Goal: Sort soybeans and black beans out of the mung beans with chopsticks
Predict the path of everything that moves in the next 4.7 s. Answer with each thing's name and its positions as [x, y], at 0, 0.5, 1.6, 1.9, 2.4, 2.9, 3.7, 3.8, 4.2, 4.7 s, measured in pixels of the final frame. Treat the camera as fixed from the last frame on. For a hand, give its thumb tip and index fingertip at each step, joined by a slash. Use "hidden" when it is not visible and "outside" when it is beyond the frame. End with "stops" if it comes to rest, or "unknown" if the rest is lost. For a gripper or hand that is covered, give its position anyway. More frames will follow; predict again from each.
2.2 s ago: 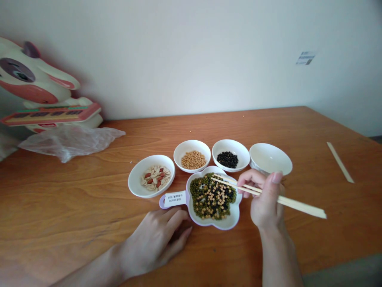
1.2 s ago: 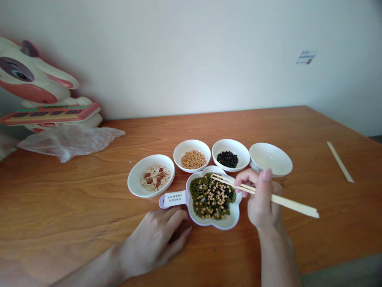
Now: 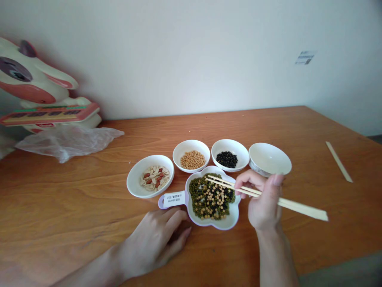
pair of wooden chopsticks: [266, 198] [259, 194] [257, 196] [258, 197] [258, 197] [257, 198] [255, 197] [256, 197] [273, 198] [262, 194]
right hand: [282, 176]/[236, 193] [265, 172]/[230, 193] [258, 173]/[228, 195] [262, 175]/[230, 194] [262, 174]/[230, 195] [256, 175]/[229, 195] [255, 173]/[229, 196] [257, 174]/[229, 197] [301, 177]/[240, 189] [284, 172]/[233, 183]

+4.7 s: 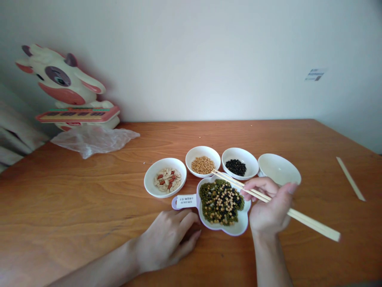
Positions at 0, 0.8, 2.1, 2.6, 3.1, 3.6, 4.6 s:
pair of wooden chopsticks: [274, 203] [272, 204] [257, 209] [262, 210] [263, 209] [265, 208] [296, 216]
right hand: [296, 184]/[245, 191] [288, 182]/[244, 192] [259, 190]/[230, 207] [267, 190]/[235, 208] [268, 187]/[237, 209] [272, 188]/[238, 210] [314, 193]/[259, 205]

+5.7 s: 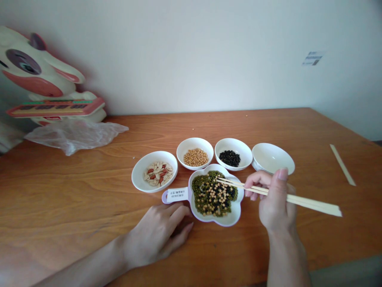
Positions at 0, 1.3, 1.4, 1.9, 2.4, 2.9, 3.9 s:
right hand: [284, 172]/[245, 192] [298, 180]/[247, 196] [289, 177]/[245, 194] [277, 173]/[241, 191] [273, 173]/[240, 191] [271, 174]/[239, 192] [275, 173]/[242, 194]

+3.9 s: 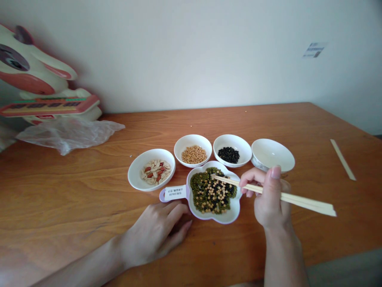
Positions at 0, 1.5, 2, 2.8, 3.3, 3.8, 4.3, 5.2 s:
pair of wooden chopsticks: [273, 194] [281, 198] [262, 192] [267, 193] [267, 192] [302, 208] [290, 198] [263, 189]
right hand: [275, 169]/[241, 191] [300, 175]/[243, 187] [284, 172]/[231, 181] [275, 171]/[238, 190] [271, 168]/[237, 189] [354, 194]/[260, 185] [320, 178]/[251, 186] [268, 166]/[235, 185]

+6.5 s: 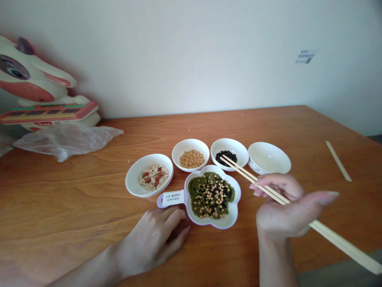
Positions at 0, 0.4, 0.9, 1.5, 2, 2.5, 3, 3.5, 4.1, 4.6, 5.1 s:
pair of wooden chopsticks: [294, 210] [299, 211] [299, 212] [295, 207] [291, 198] [294, 200] [280, 210] [271, 221] [267, 213] [262, 209] [261, 210]
right hand: [337, 191]/[256, 187] [349, 197]/[266, 187] [352, 199]/[266, 186] [341, 196]/[265, 186] [326, 193]/[265, 184] [329, 195]/[269, 183] [308, 209]/[258, 195] [286, 213]/[248, 207] [288, 203]/[245, 202] [274, 196]/[242, 200] [272, 196]/[240, 202]

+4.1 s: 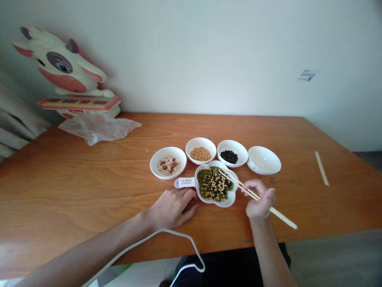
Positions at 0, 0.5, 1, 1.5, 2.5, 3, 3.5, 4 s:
right hand: [273, 191]/[242, 191] [264, 187]/[239, 190] [262, 186]/[238, 190] [263, 189]/[237, 192] [268, 187]/[238, 192] [266, 187]/[238, 192] [263, 186]/[237, 192] [261, 183]/[237, 191]

